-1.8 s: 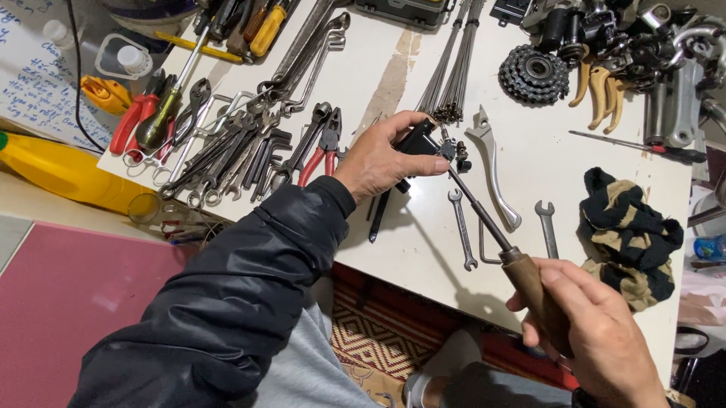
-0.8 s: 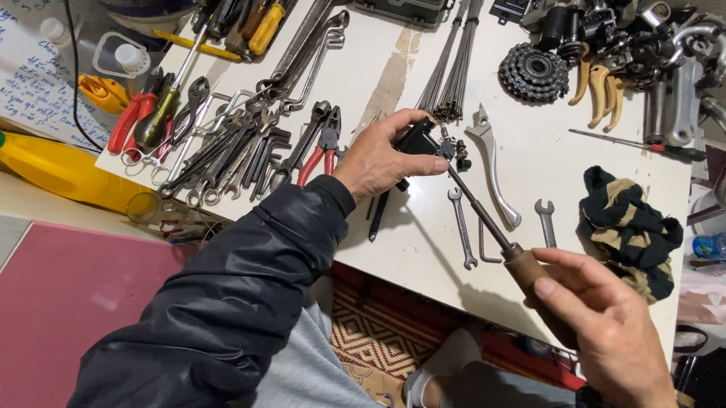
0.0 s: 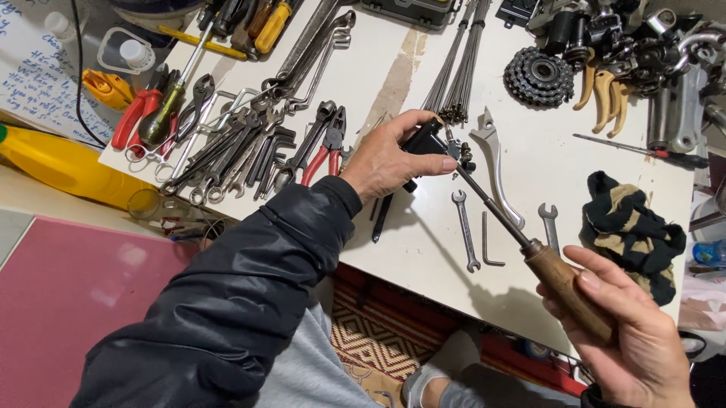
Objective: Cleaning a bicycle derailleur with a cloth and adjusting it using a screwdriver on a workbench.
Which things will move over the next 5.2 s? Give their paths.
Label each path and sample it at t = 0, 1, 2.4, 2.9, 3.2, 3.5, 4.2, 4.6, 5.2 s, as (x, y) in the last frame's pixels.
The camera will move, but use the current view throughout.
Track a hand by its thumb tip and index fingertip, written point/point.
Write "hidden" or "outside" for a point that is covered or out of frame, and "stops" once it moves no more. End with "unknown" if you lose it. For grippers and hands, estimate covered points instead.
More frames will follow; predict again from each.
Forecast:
wooden-handled screwdriver: (530, 247) (524, 248) (518, 254) (517, 255) (520, 256) (525, 255) (524, 264) stops
left hand: (451, 164)/(436, 115) (443, 166)/(429, 127) (440, 168)/(436, 133) (438, 171)/(438, 138) (439, 171)/(438, 137) (437, 173)/(439, 136) (435, 181)/(445, 150) (440, 179)/(444, 147) (440, 162)/(444, 135)
right hand: (583, 282)/(568, 252) (553, 283)/(549, 255) (559, 273)/(533, 267) (551, 280)/(536, 266) (557, 274)/(536, 268) (554, 281)/(550, 262) (541, 293)/(533, 273) (534, 297)/(543, 261) (537, 299)/(538, 267)

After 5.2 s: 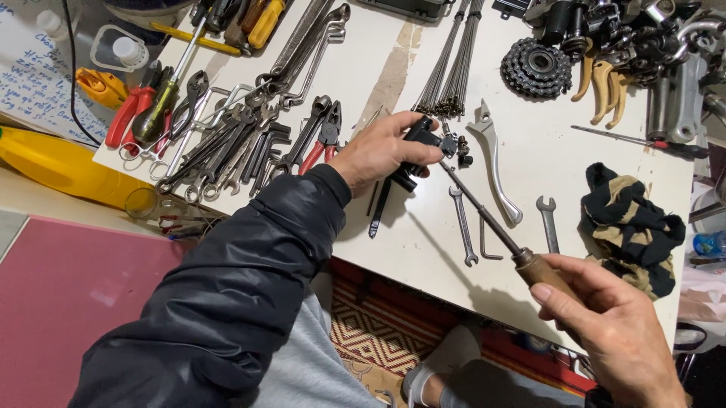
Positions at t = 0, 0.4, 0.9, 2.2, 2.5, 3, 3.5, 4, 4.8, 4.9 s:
wooden-handled screwdriver: (522, 256) (510, 259) (508, 260) (509, 256) (510, 252) (517, 244) (522, 234) stops
left hand: (436, 155)/(440, 129) (434, 145)/(437, 126) (436, 148)/(439, 129) (440, 152)/(436, 121) (440, 153)/(440, 126) (438, 151)/(436, 124) (436, 150)/(422, 111) (435, 147)/(428, 115) stops
right hand: (536, 293)/(537, 261) (523, 293)/(527, 261) (522, 293)/(525, 262) (557, 271)/(530, 265) (550, 283)/(547, 261) (566, 273)/(568, 258) (574, 270)/(579, 248) (565, 274)/(575, 248) (577, 266)/(574, 251) (570, 274)/(584, 247)

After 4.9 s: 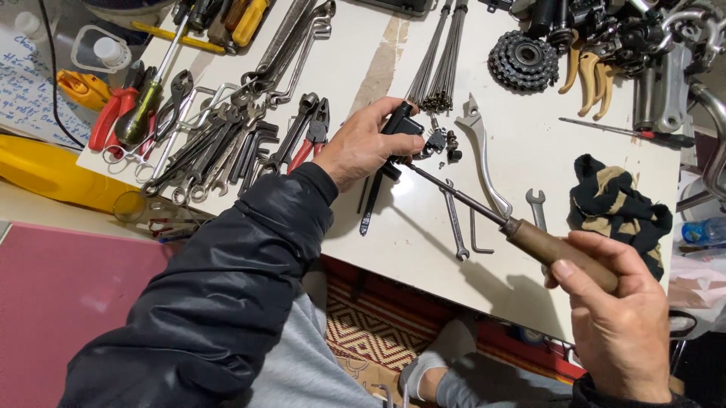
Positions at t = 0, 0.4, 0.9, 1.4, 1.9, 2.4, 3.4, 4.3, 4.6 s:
black bicycle derailleur: (396, 138) (395, 138) (395, 139) (395, 139) (396, 139) (400, 143) (402, 158) (408, 169) (422, 178)
wooden-handled screwdriver: (509, 227) (508, 228) (503, 232) (507, 230) (500, 238) (495, 250) (529, 221) (493, 171) (493, 171)
left hand: (422, 141)/(418, 112) (421, 141)/(417, 110) (421, 141)/(417, 109) (423, 141)/(415, 110) (422, 141)/(412, 105) (427, 146)/(414, 107) (426, 138)/(426, 137) (437, 148)/(434, 147) (450, 163)/(441, 148)
right hand: (560, 265)/(573, 238) (566, 261)/(568, 245) (564, 258)/(556, 245) (556, 267)/(564, 241) (546, 274)/(545, 251) (521, 289)/(518, 254) (529, 250)/(549, 229) (472, 209)/(473, 204) (435, 187)/(434, 199)

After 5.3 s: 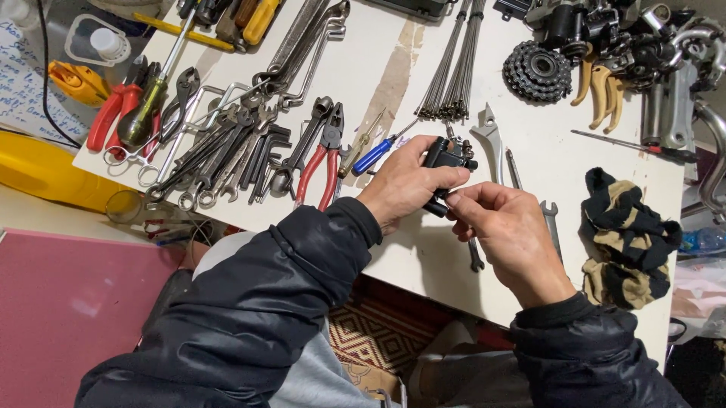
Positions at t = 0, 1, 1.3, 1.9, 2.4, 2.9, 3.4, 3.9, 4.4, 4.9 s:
black bicycle derailleur: (440, 177) (424, 184) (426, 182) (428, 181) (428, 182) (422, 177) (433, 171) (441, 168) (438, 173) (435, 181)
left hand: (466, 171)/(450, 146) (458, 165)/(449, 167) (454, 165)/(443, 158) (457, 169)/(444, 157) (455, 165)/(444, 158) (452, 161)/(440, 149) (443, 171)/(435, 147) (456, 180)/(450, 147) (458, 184)/(455, 157) (454, 186)/(455, 166)
right hand: (449, 199)/(447, 207) (448, 200)/(446, 192) (451, 186)/(447, 204) (444, 200)/(447, 197) (441, 196)/(448, 194) (460, 186)/(464, 185) (456, 190)/(454, 187) (466, 165)/(460, 176) (464, 169)/(466, 173) (467, 177)/(463, 170)

